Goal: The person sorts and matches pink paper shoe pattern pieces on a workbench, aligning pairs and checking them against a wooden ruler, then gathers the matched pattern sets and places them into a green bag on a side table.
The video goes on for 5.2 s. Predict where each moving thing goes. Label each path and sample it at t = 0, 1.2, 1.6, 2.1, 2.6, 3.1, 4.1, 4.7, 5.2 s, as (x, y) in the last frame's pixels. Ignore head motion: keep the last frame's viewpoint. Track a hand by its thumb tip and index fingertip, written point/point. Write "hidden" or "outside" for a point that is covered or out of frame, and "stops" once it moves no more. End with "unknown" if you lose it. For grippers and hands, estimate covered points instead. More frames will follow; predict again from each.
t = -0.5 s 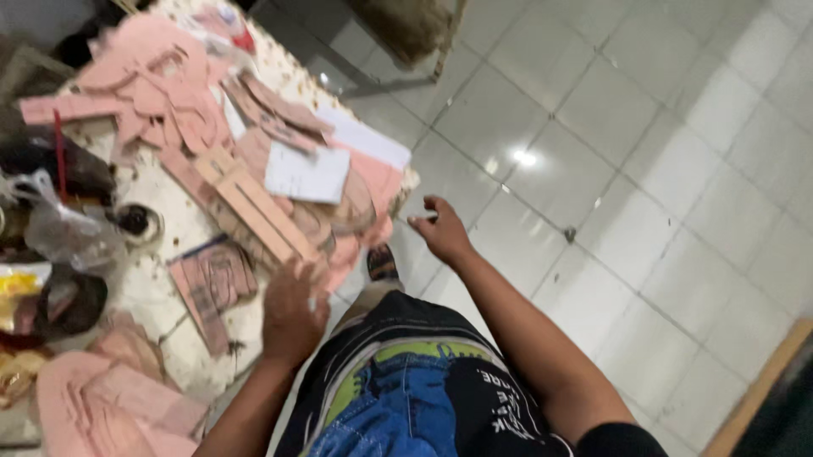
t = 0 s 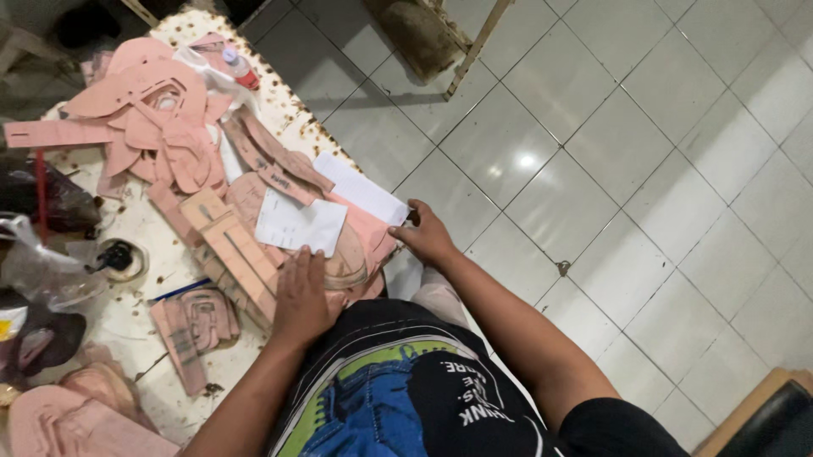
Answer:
stack of pink patterns and white papers: (333, 228) (317, 218) (315, 205) (289, 197) (333, 202) (333, 202) hidden hidden hidden
left hand: (343, 297)/(318, 251) (392, 275)/(334, 241) (356, 263)/(314, 231) (332, 255)/(299, 226) (385, 246)/(337, 226) (375, 248)/(347, 240) (247, 11)/(227, 24) outside outside
right hand: (387, 229)/(409, 197) (362, 221)/(354, 222) (357, 147)/(340, 193) (403, 171)/(400, 196) (442, 168)/(441, 173) (394, 17)/(389, 20) outside outside outside

